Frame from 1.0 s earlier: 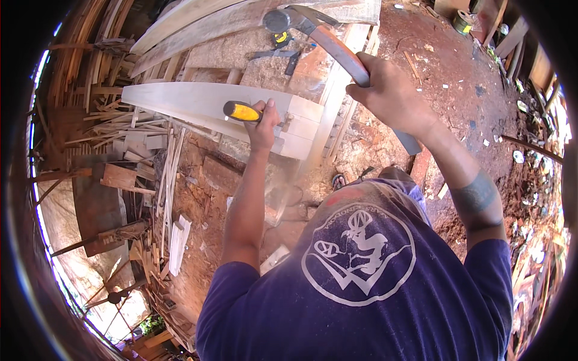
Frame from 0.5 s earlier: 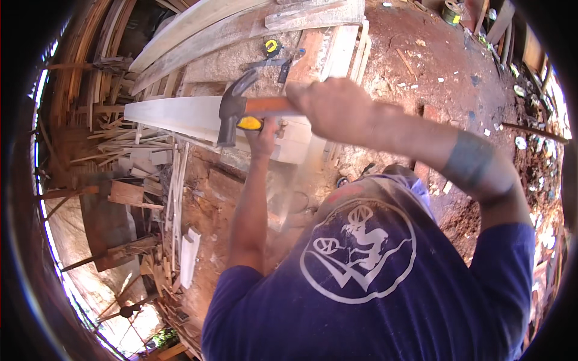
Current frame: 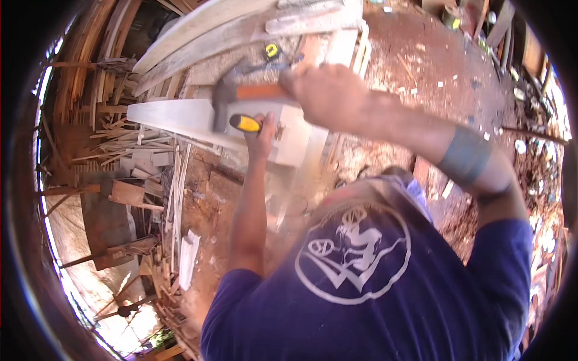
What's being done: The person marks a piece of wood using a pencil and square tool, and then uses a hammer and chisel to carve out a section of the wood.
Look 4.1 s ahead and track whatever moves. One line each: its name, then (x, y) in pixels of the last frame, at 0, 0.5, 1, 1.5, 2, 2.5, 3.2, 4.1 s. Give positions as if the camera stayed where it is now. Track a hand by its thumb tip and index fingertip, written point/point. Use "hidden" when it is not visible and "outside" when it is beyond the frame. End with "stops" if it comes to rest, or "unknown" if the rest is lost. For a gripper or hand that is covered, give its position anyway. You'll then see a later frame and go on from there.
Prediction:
claw hammer with orange and grey handle: (257, 93) (320, 49) (311, 61) (269, 86) (210, 51) (372, 59) (410, 178) (375, 184)
chisel with yellow and black handle: (254, 125) (237, 139) (257, 131) (256, 130) (255, 132) (260, 130) (328, 153) (334, 142)
left hand: (269, 115)/(265, 130) (249, 123)/(255, 138) (272, 118)/(267, 135) (271, 115)/(267, 133) (271, 122)/(267, 139) (272, 120)/(269, 136) (334, 146)/(329, 146) (338, 140)/(331, 138)
right hand: (311, 95)/(301, 82) (346, 79)/(347, 68) (337, 87)/(335, 75) (310, 86)/(299, 66) (284, 71)/(270, 56) (381, 93)/(380, 81) (392, 188)/(396, 191) (381, 197)/(384, 196)

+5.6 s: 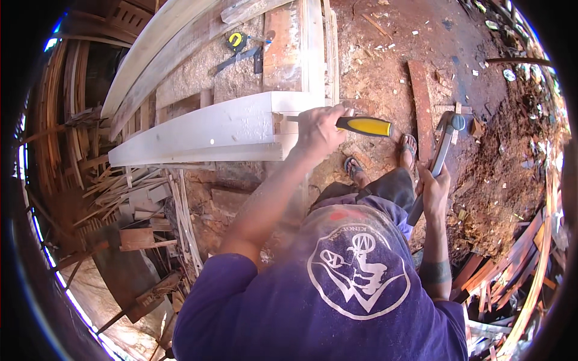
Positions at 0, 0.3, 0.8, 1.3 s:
claw hammer with orange and grey handle: (443, 153) (440, 151) (437, 150) (511, 179)
left hand: (349, 120)/(344, 117) (342, 115)/(337, 109) (347, 123)/(342, 121) (342, 125)/(341, 112)
right hand: (422, 162)/(426, 168) (420, 161)/(424, 167) (417, 159)/(420, 165) (496, 161)/(496, 168)

